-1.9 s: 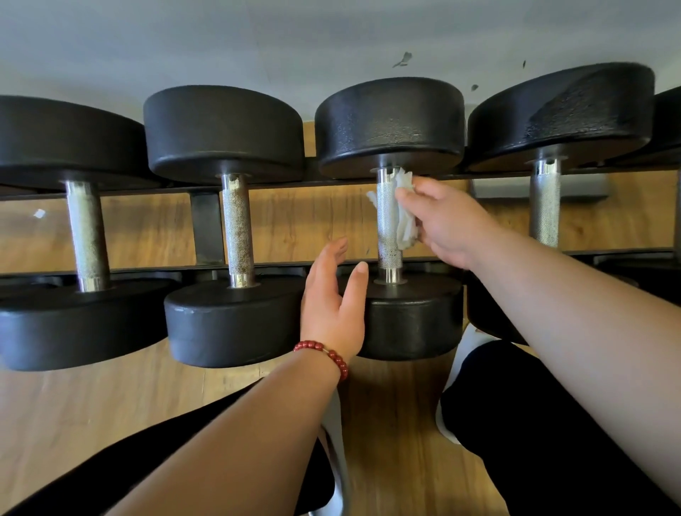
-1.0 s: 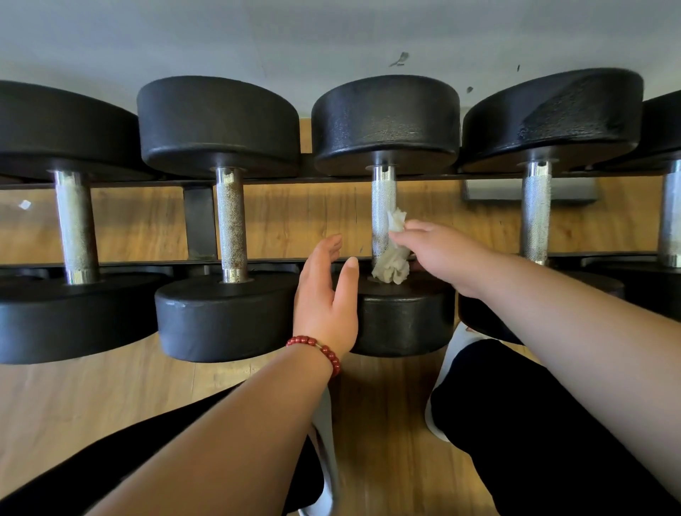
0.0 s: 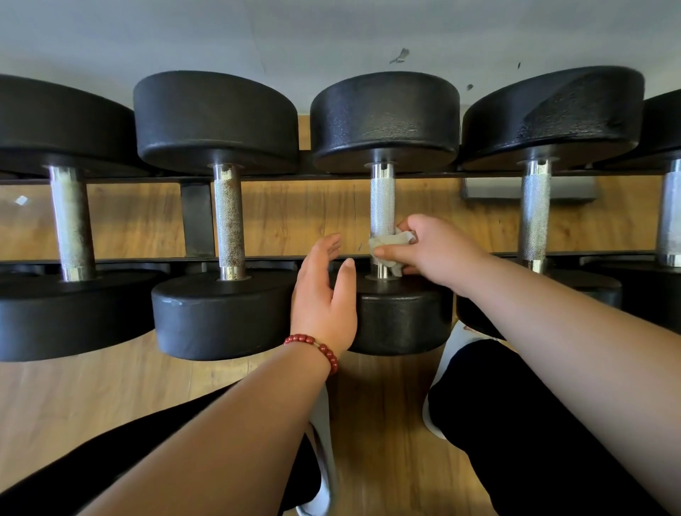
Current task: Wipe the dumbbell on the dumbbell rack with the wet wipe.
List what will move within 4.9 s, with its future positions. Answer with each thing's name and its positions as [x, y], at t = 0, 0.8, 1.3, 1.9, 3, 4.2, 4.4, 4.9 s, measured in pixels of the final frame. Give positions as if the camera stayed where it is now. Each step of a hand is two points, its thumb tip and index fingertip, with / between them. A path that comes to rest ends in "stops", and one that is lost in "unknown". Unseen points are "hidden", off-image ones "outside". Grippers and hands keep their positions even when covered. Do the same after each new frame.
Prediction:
white wet wipe: [390, 248] [385, 247] [380, 223] [380, 221] [374, 189] [379, 229] [386, 235] [388, 223]
left hand: [347, 258]/[340, 231] [346, 259]/[339, 232] [347, 259]/[341, 231] [347, 260]/[340, 232] [346, 260]/[339, 232] [347, 260]/[340, 232] [348, 260]/[341, 232] [345, 212]/[333, 183]
right hand: [370, 252]/[386, 234] [369, 255]/[375, 234] [365, 215]/[373, 206] [362, 227]/[371, 218] [358, 175]/[368, 175] [357, 227]/[370, 218] [361, 239]/[379, 221] [387, 207]/[396, 196]

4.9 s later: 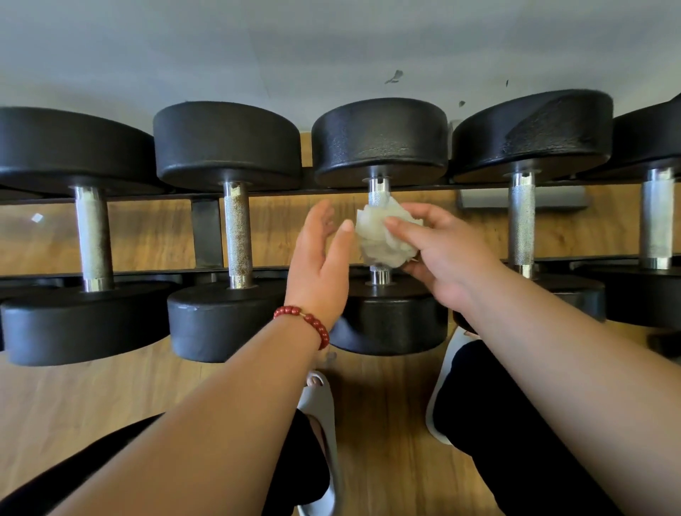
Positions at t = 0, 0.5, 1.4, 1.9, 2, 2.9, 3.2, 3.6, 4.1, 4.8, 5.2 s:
white wet wipe: [384, 233] [368, 232] [368, 247] [370, 252] [375, 255] [370, 254] [370, 261] [368, 271] [371, 272] [369, 268] [375, 267]
left hand: [345, 223]/[333, 197] [359, 208]/[373, 217] [380, 226]/[369, 223] [404, 248]/[376, 254] [402, 243]/[381, 244] [368, 211]/[378, 233] [380, 236]/[380, 243] [391, 272]/[378, 274] [392, 276]/[375, 281] [397, 265]/[373, 271] [403, 252]/[380, 265]
right hand: [383, 219]/[391, 208] [376, 215]/[383, 208] [400, 242]/[395, 238] [407, 251]/[400, 253] [406, 252]/[397, 256] [408, 251]/[398, 257] [408, 252]/[397, 259] [410, 253]/[399, 260] [409, 253]/[398, 259] [408, 252]/[398, 259] [410, 257]/[402, 262]

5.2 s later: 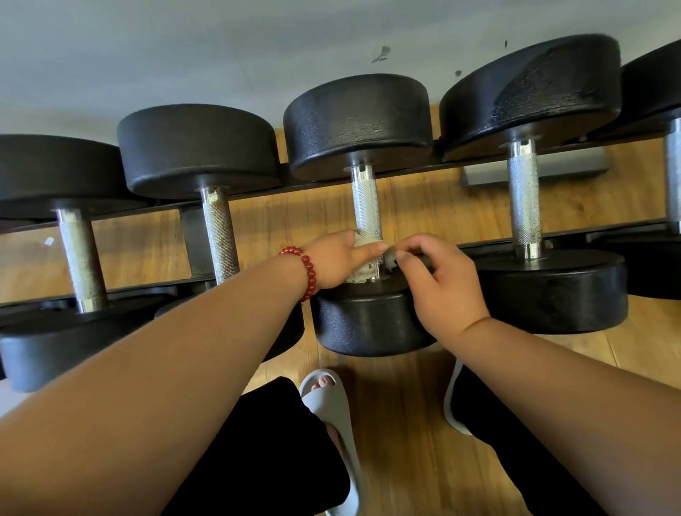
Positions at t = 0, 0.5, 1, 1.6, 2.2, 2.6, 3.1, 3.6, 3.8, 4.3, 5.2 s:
white wet wipe: [366, 261] [370, 252] [371, 242] [364, 202] [372, 230] [371, 220] [363, 263] [362, 267] [363, 266] [355, 267] [353, 266]
left hand: [393, 243]/[372, 258] [392, 229]/[375, 232] [389, 220]/[383, 228] [379, 175]/[379, 180] [391, 213]/[388, 219] [391, 208]/[389, 216] [388, 265]/[386, 266] [396, 282]/[380, 274] [389, 274]/[372, 273] [389, 286]/[374, 278] [379, 266]/[375, 284]

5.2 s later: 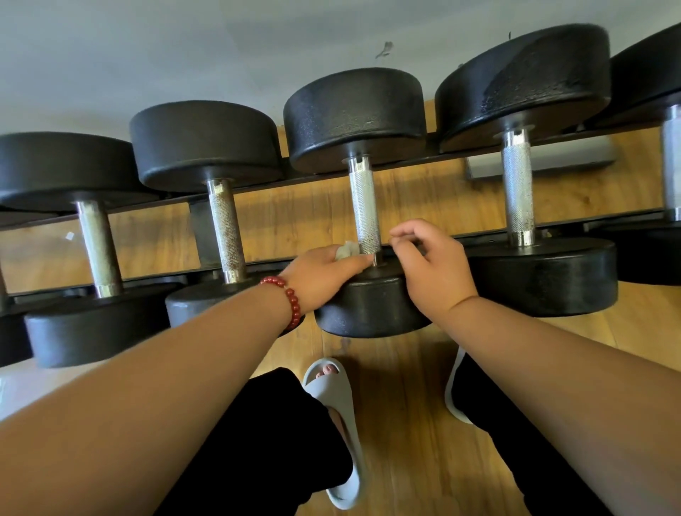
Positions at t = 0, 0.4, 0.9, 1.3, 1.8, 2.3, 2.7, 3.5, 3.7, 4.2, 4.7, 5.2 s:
white wet wipe: [349, 252] [347, 267] [352, 273] [276, 271] [201, 259] [189, 234] [196, 223] [221, 207] [216, 213] [220, 207] [228, 238] [227, 247]
left hand: [374, 252]/[370, 270] [358, 253]/[362, 287] [342, 295]/[343, 253] [268, 301]/[270, 246] [196, 287]/[195, 238] [182, 255]/[184, 221] [181, 205]/[200, 207] [222, 207]/[228, 210] [222, 217]/[232, 209] [225, 189]/[236, 209] [237, 214]/[246, 226] [237, 225]/[251, 241]
right hand: [395, 237]/[386, 233] [381, 250]/[375, 252] [375, 283]/[379, 245] [329, 312]/[333, 256] [235, 285]/[243, 238] [207, 249]/[214, 214] [215, 249]/[234, 228] [215, 246]/[232, 225] [216, 245]/[230, 225] [216, 245]/[229, 224] [219, 246]/[230, 229] [208, 273]/[227, 282]

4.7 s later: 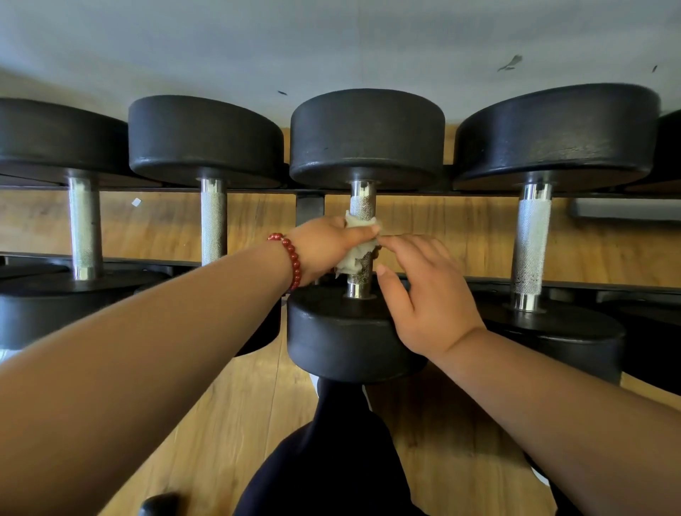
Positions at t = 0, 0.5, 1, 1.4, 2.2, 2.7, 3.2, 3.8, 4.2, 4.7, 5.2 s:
white wet wipe: [359, 246] [358, 257] [359, 255] [360, 246] [362, 240] [365, 219] [362, 217] [360, 255] [354, 271] [347, 269] [347, 266]
left hand: [382, 223]/[374, 235] [381, 236]/[379, 254] [378, 236]/[382, 249] [388, 239]/[385, 244] [383, 232]/[387, 237] [387, 193]/[385, 212] [394, 201]/[392, 212] [395, 239]/[388, 257] [395, 259]/[376, 277] [378, 252]/[358, 274] [357, 223]/[346, 238]
right hand: [381, 261]/[376, 239] [365, 291]/[363, 298] [361, 293]/[370, 308] [357, 295]/[368, 306] [359, 294]/[369, 307] [360, 293]/[369, 306] [359, 294]/[370, 305] [358, 294]/[369, 305] [360, 293]/[371, 308] [360, 295]/[370, 306] [365, 241]/[367, 202]

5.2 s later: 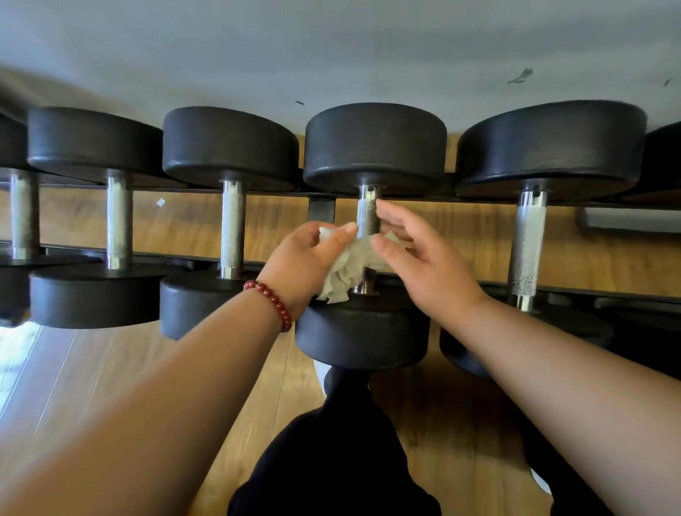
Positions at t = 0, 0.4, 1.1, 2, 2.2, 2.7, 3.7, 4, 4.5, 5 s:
white wet wipe: [351, 262] [369, 243] [366, 216] [366, 208] [363, 216] [366, 225] [360, 246] [358, 245] [358, 250] [362, 237]
left hand: [361, 223]/[352, 237] [347, 224]/[363, 225] [323, 232]/[338, 226] [307, 250]/[327, 243] [308, 250]/[328, 244] [309, 250]/[330, 245] [317, 255]/[331, 254] [332, 277]/[321, 257] [338, 289]/[324, 271] [337, 292]/[328, 274]
right hand: [367, 238]/[371, 204] [389, 223]/[386, 220] [385, 235]/[372, 208] [394, 237]/[357, 220] [384, 236]/[353, 230] [395, 265]/[354, 254] [383, 280]/[350, 273] [380, 270]/[351, 267] [382, 256]/[350, 256] [390, 259]/[356, 257]

